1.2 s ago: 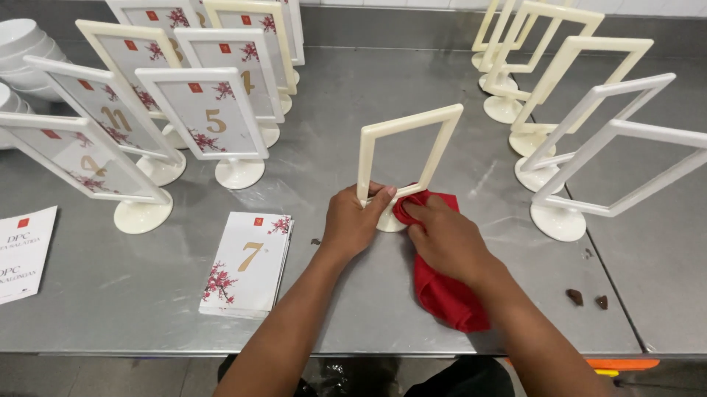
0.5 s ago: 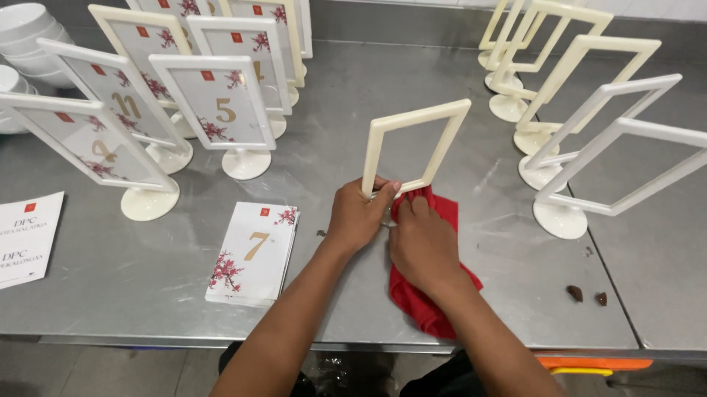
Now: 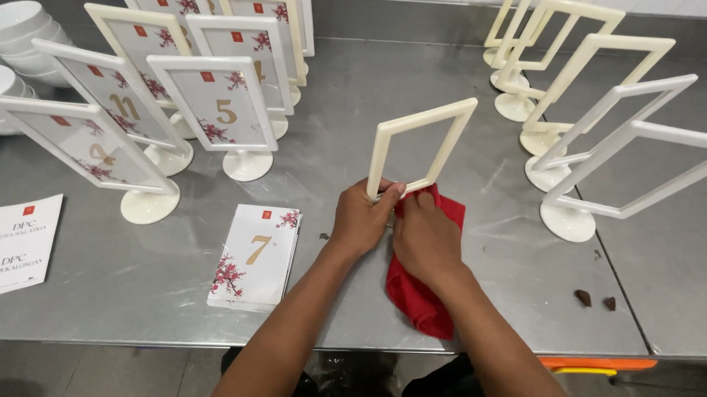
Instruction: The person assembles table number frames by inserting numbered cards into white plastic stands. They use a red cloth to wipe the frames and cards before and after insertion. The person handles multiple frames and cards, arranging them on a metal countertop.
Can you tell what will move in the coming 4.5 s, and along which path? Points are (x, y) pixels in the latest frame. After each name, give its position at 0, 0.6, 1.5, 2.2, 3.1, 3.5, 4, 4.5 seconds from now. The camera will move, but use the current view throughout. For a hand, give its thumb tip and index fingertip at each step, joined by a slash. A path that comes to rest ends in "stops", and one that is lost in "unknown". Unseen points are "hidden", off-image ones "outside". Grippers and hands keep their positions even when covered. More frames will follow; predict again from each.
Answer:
red cloth: (426, 262) (432, 270) (432, 265) (436, 257) (428, 252) (441, 248) (441, 247) (426, 251)
right hand: (400, 226)/(406, 213) (417, 225)/(418, 201) (436, 221)/(420, 212) (449, 217)/(435, 201) (438, 212)/(429, 191) (454, 212)/(447, 186) (458, 209)/(453, 188) (439, 210)/(427, 191)

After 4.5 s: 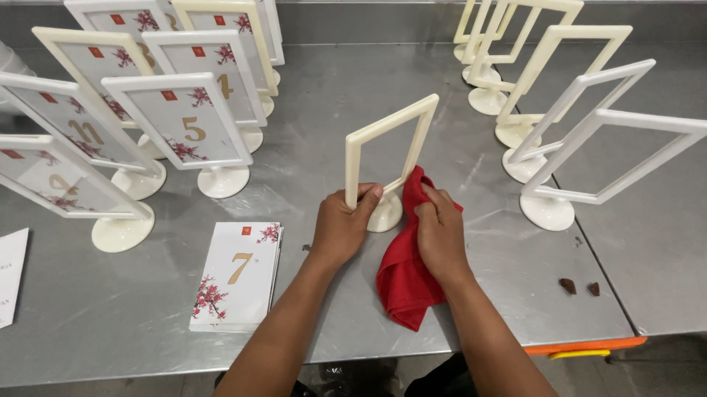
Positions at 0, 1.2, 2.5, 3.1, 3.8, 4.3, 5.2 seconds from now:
red cloth: (411, 250) (424, 254) (447, 252) (445, 263) (434, 253) (426, 270) (464, 261)
left hand: (379, 187)/(381, 190) (380, 194)/(386, 185) (373, 191)/(383, 187) (375, 189)/(382, 182) (385, 193)/(385, 184) (380, 192)/(386, 186) (341, 245)/(305, 200)
right hand: (420, 208)/(408, 190) (402, 218)/(397, 211) (431, 201)/(435, 189) (409, 231)/(394, 216) (402, 215)/(390, 200) (381, 243)/(371, 236) (625, 259)/(638, 205)

